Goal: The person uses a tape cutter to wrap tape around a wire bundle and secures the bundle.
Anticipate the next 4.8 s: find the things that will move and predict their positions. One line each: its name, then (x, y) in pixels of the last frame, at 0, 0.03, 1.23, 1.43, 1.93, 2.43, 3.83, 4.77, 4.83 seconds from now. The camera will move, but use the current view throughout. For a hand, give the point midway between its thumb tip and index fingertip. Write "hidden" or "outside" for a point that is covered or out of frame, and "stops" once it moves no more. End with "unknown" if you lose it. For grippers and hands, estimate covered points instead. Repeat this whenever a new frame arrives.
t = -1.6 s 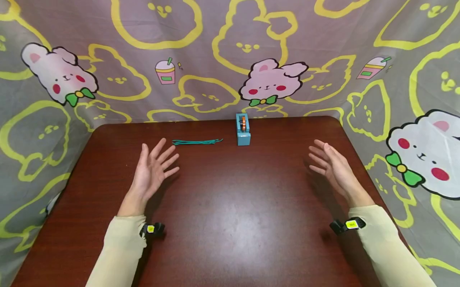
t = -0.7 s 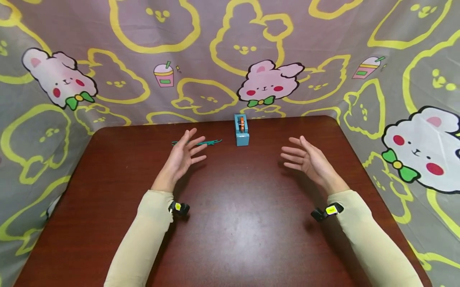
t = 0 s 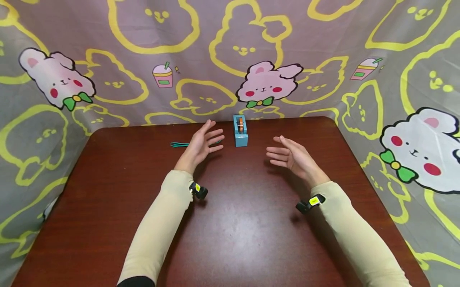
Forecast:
left hand: (213, 121) (214, 120) (235, 127) stops
right hand: (276, 138) (276, 138) (248, 132) (247, 132) (242, 134) stops

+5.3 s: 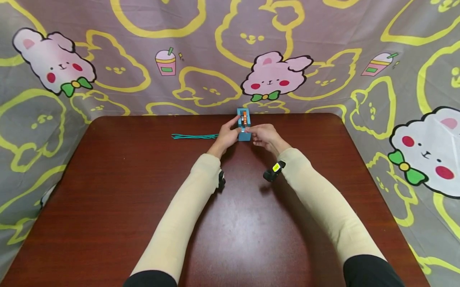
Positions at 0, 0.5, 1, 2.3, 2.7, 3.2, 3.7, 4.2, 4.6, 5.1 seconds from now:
clear tape strip: (245, 128) (245, 129) (246, 130) (246, 134) (246, 135) (247, 137) (248, 138) (247, 140) stops
right hand: (245, 130) (246, 132) (247, 135) (246, 141) (246, 142) (246, 145) (247, 147) (247, 150) (249, 153) (249, 155)

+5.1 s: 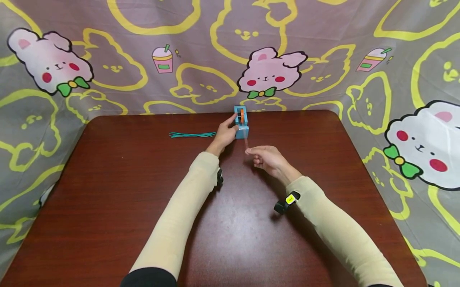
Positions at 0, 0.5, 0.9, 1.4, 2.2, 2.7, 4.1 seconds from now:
clear tape strip: (246, 140) (246, 140) (246, 142) (246, 143) (246, 145) (246, 148) (247, 151)
right hand: (246, 152) (246, 154) (246, 155) (246, 157) (247, 161) (247, 166) (250, 173)

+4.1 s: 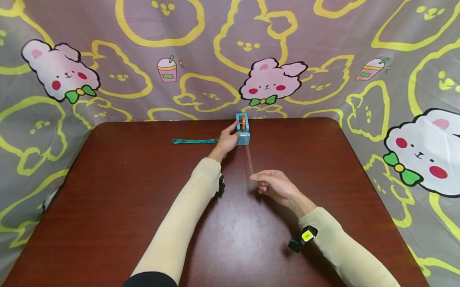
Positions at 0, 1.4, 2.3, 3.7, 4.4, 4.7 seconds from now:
teal wire bundle: (197, 141) (197, 141) (192, 144) (193, 147) (192, 148) (192, 151)
left hand: (238, 125) (205, 135) (191, 141) (189, 148) stops

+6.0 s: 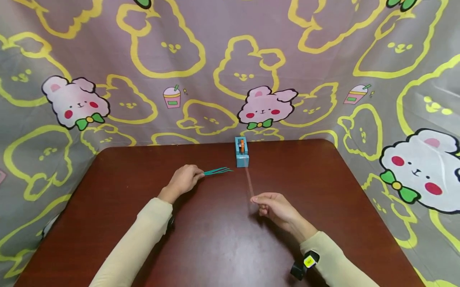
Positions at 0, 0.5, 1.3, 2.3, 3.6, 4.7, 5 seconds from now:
teal wire bundle: (207, 173) (222, 179) (244, 188) (252, 191) stops
left hand: (204, 176) (219, 182) (239, 191) (247, 195) stops

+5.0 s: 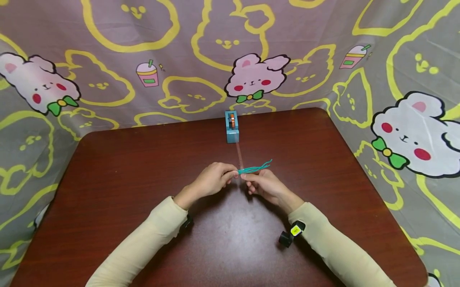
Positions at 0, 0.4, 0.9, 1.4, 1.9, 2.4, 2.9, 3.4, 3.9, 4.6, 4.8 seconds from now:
left hand: (237, 176) (236, 176) (234, 175) (233, 176) (234, 174) (234, 173) (233, 174) (230, 168) (230, 172) stops
right hand: (241, 177) (246, 175) (248, 159) (245, 175) (246, 174) (245, 173) (244, 173) (242, 174) (242, 174) (242, 171) (242, 168)

